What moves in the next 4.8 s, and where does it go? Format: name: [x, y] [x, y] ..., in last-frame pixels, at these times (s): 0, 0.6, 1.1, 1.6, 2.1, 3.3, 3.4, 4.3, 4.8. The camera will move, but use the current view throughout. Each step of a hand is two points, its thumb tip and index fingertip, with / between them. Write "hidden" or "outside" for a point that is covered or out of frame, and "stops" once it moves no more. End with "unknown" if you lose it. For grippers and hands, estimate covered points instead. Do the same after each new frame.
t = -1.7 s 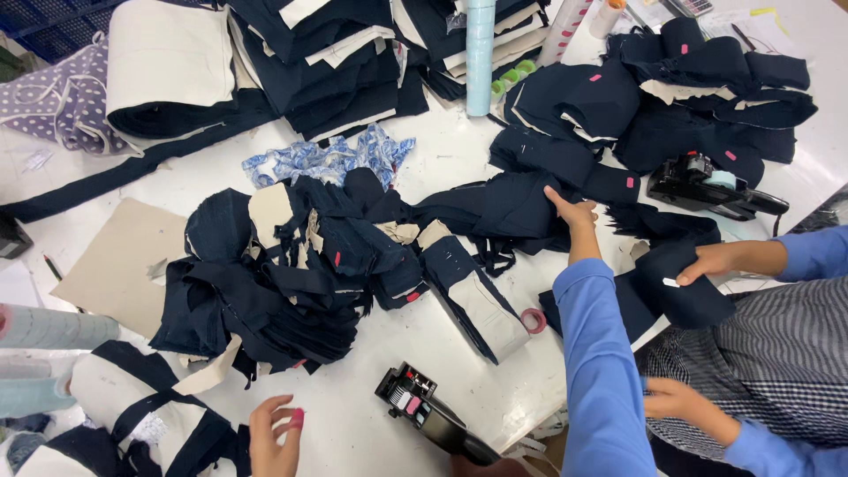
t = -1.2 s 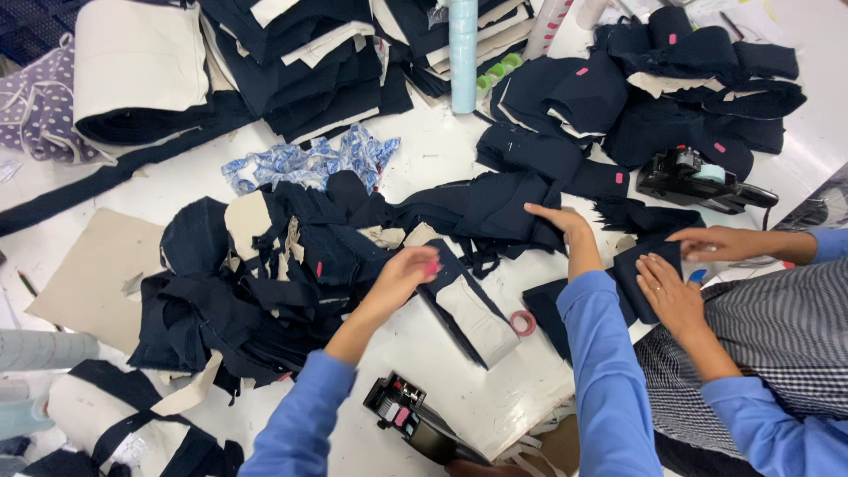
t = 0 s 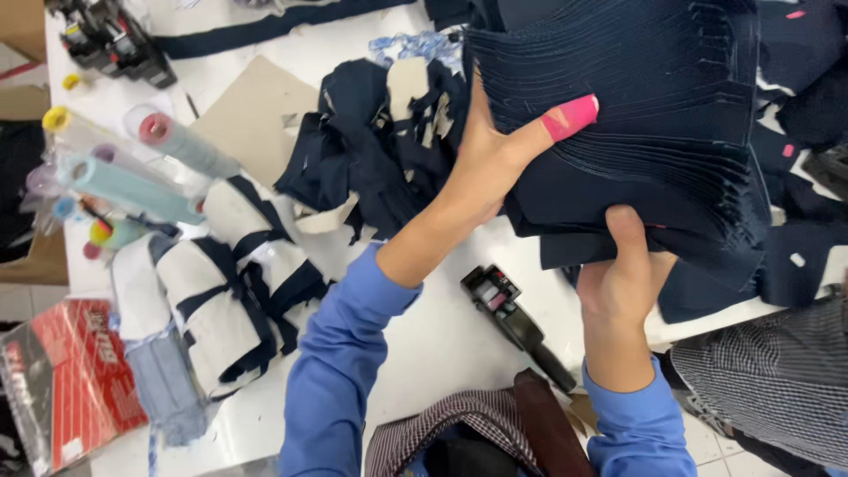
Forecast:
stack of navy fabric pieces: [616, 139] [381, 337] [382, 338] [390, 337] [388, 334] [381, 331] [386, 328] stops
left hand: [581, 120]/[542, 56] [388, 346]/[355, 324] [396, 383]/[365, 316] [394, 377]/[375, 325] [386, 372]/[377, 335] [380, 346]/[345, 327] [380, 350]/[337, 331] [394, 402]/[408, 389] [408, 398]/[420, 384]
right hand: [612, 217]/[657, 186] [395, 395]/[424, 386] [422, 412]/[419, 394] [437, 435]/[432, 432] [461, 376]/[438, 379] [399, 332]/[395, 307] [421, 337]/[428, 314] [546, 380]/[567, 331] [502, 372]/[511, 374]

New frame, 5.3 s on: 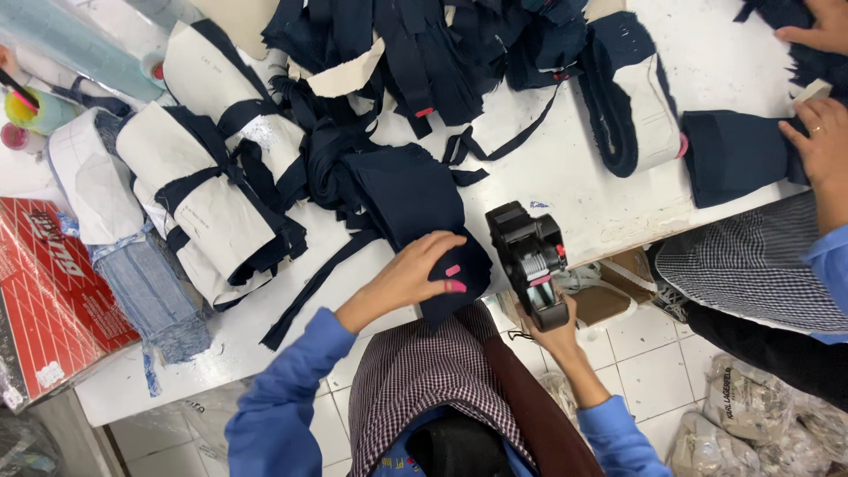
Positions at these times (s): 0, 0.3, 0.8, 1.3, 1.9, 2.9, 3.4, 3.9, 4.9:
black label gun: [530, 262] [489, 266] [526, 274] [535, 277] [541, 277] [539, 280] [536, 282] [532, 282] [542, 281]
left hand: [455, 302]/[457, 256] [500, 323]/[479, 222] [491, 320]/[486, 262] [505, 313]/[504, 299] [509, 313]/[506, 303] [508, 318]/[505, 308] [502, 311]/[494, 317] [493, 304]/[485, 323] [506, 316]/[508, 301]
right hand: [517, 306]/[531, 309] [501, 310]/[497, 267] [531, 316]/[545, 277] [538, 318]/[555, 283] [537, 320]/[554, 289] [537, 324]/[554, 297] [536, 324]/[554, 297] [537, 323]/[555, 295] [540, 322]/[560, 291]

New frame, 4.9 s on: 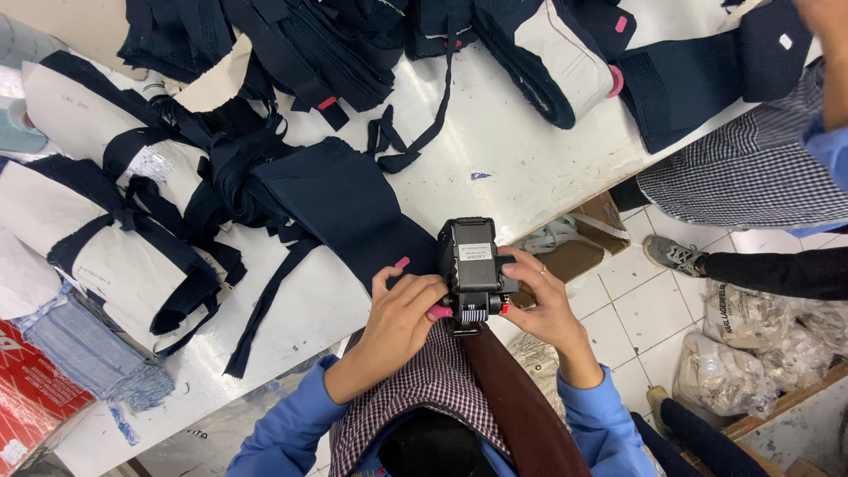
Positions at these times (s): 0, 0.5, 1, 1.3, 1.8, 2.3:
black label gun: [474, 273] [479, 254] [483, 291] [477, 317] [476, 318] [467, 307]
left hand: [449, 313]/[451, 295] [496, 315]/[447, 218] [385, 285]/[385, 284] [339, 230]/[335, 219] [388, 278]/[387, 276] [368, 256]/[367, 251]
right hand: [492, 307]/[505, 273] [505, 324]/[500, 276] [491, 337]/[499, 322] [495, 362]/[502, 359] [498, 364]/[502, 352] [475, 349]/[489, 346]

